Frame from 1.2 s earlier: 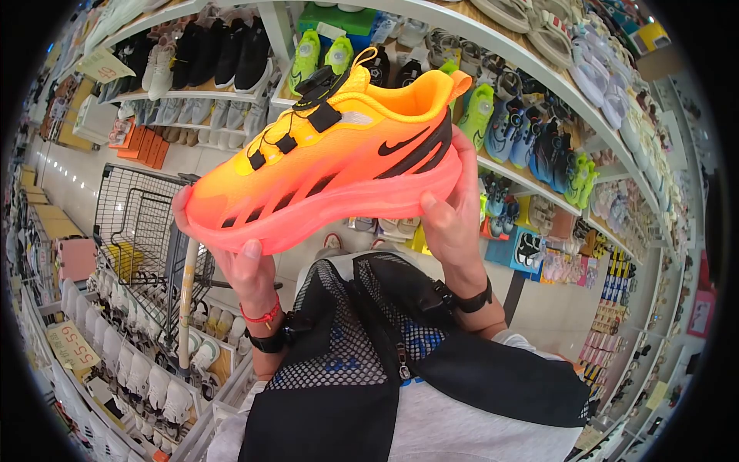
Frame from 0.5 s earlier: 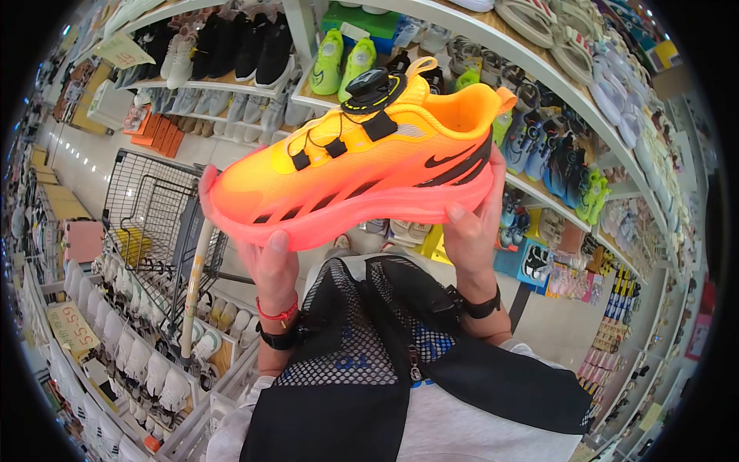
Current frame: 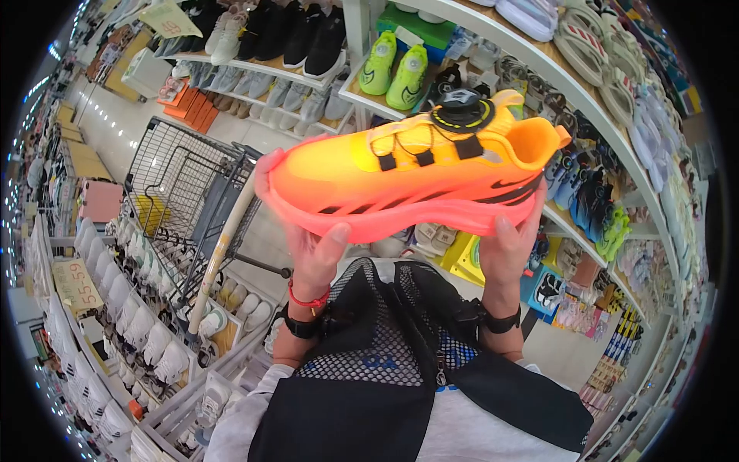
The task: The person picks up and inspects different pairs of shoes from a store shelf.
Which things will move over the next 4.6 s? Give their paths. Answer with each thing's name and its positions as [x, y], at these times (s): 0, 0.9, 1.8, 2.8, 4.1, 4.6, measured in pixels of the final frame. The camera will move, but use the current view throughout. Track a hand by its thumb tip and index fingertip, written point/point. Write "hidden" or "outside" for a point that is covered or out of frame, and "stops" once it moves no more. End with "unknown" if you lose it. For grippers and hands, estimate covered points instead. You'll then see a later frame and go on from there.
orange and pink sneaker with black dial: [410, 176] [427, 176] [432, 174] [424, 193] [404, 236] [410, 233]
left hand: [341, 221]/[267, 151] [329, 227]/[314, 143] [342, 238]/[313, 151] [337, 216]/[293, 147] [335, 235]/[314, 197] [340, 220]/[355, 188]
right hand: [496, 211]/[522, 162] [513, 214]/[528, 166] [530, 220]/[538, 166] [508, 219]/[527, 170] [478, 233]/[490, 191] [489, 224]/[499, 186]

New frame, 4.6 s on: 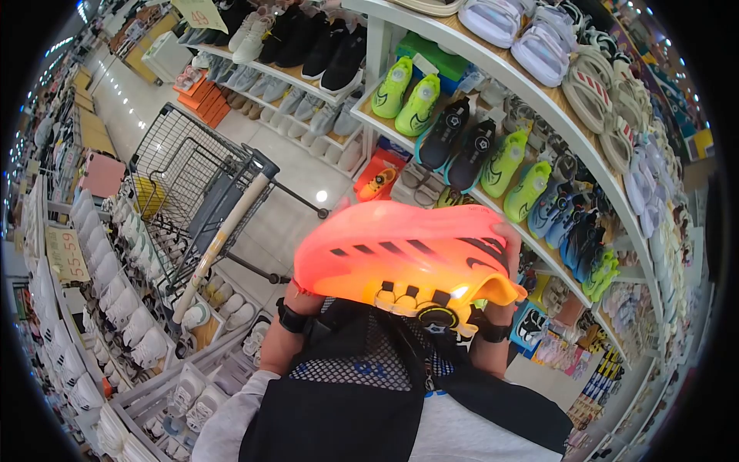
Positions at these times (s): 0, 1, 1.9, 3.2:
orange and pink sneaker with black dial: [404, 256] [420, 262] [416, 254] [400, 264]
left hand: [341, 235]/[359, 207] [397, 228]/[405, 245] [364, 287]/[370, 260] [388, 235]/[398, 237]
right hand: [479, 257]/[493, 222] [471, 249]/[486, 228] [457, 260]/[482, 212] [457, 250]/[463, 224]

